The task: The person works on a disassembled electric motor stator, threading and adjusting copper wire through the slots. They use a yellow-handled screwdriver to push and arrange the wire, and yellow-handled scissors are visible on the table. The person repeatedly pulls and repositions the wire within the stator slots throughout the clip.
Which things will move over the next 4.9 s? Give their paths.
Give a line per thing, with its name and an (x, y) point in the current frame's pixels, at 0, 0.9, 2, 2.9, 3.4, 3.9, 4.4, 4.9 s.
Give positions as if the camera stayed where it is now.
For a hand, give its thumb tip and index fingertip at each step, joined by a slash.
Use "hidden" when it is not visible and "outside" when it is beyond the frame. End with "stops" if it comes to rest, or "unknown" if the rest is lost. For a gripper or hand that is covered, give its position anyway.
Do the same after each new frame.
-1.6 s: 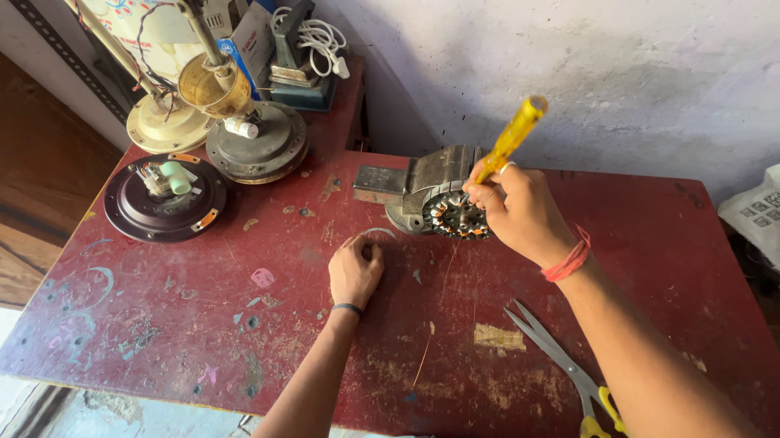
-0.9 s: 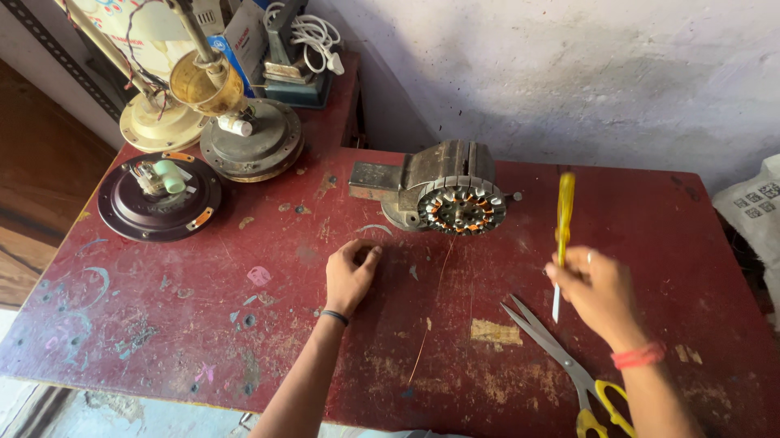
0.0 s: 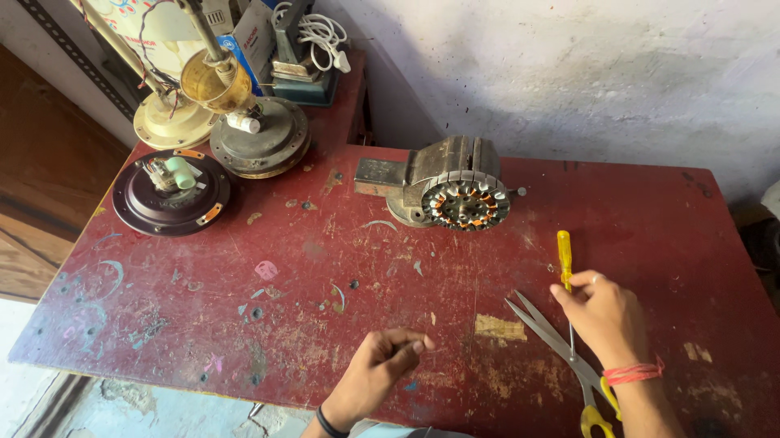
thin copper wire: (434, 335) (443, 271) (452, 224) (458, 236) (463, 273) (456, 291) (438, 301) (429, 304)
left hand: (420, 347)/(433, 353) (441, 266)/(450, 227) (444, 202)/(457, 203) (459, 233)/(469, 234) (459, 284)/(467, 280) (450, 313)/(460, 310) (429, 321)/(442, 322) (400, 358)/(410, 350)
right hand: (554, 288)/(570, 288) (451, 272)/(449, 267) (475, 163)/(479, 159) (466, 170)/(470, 165) (468, 170)/(471, 168) (467, 163)/(469, 166) (472, 153)/(467, 166) (471, 156)/(468, 165)

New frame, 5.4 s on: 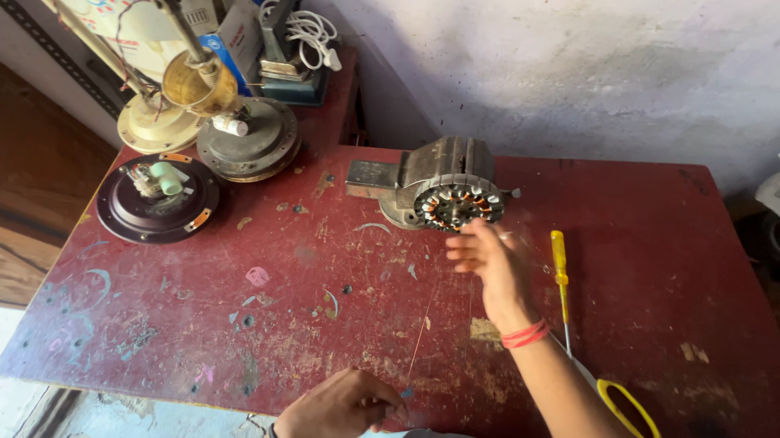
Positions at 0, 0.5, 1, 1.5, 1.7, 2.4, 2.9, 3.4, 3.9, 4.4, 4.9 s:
thin copper wire: (425, 319) (424, 286) (440, 282) (446, 318) (428, 321) (459, 263) (446, 227) (444, 243) (448, 254) (442, 277) (454, 306)
left hand: (384, 411)/(402, 410) (399, 288)/(417, 279) (431, 285)/(449, 286) (399, 392)/(424, 377) (405, 319)/(427, 275) (444, 254)/(454, 245) (435, 233)/(448, 235) (439, 240)/(449, 241) (444, 258)/(446, 251) (434, 302)/(434, 290) (437, 373)/(455, 368)
right hand: (484, 221)/(473, 225) (435, 295)/(428, 300) (440, 310)/(430, 310) (448, 263)/(441, 266) (421, 348)/(417, 353) (466, 236)/(463, 235) (464, 167)/(465, 164) (451, 165)/(455, 156) (451, 169)/(459, 160) stops

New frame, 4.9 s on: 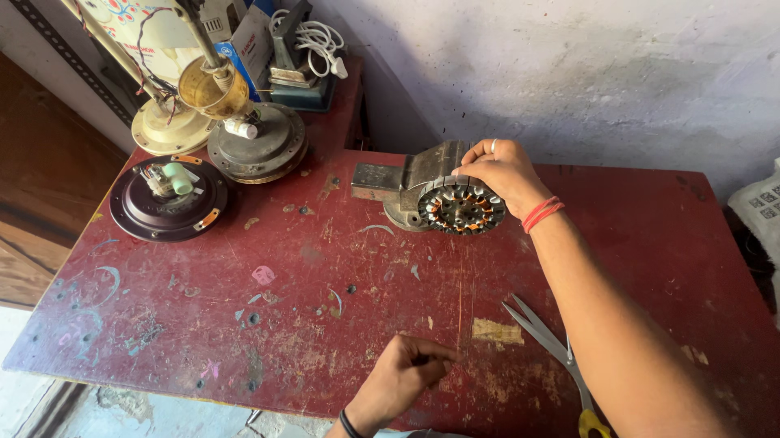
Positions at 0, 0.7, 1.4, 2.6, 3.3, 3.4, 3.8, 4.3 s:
thin copper wire: (459, 304) (465, 320) (457, 314) (450, 287) (430, 303) (427, 309) (449, 311) (467, 312)
left hand: (443, 370)/(460, 365) (451, 425)/(461, 427) (427, 417)/(444, 418) (441, 296)/(452, 295) (413, 283)/(428, 277) (421, 253)/(437, 258) (444, 304)/(458, 305) (424, 390)/(454, 373)
right hand: (458, 173)/(465, 168) (460, 172)/(465, 167) (495, 216)/(491, 217) (466, 271)/(455, 272) (441, 322)/(432, 316) (423, 356)/(417, 349) (450, 335)/(437, 333) (453, 266)/(449, 258)

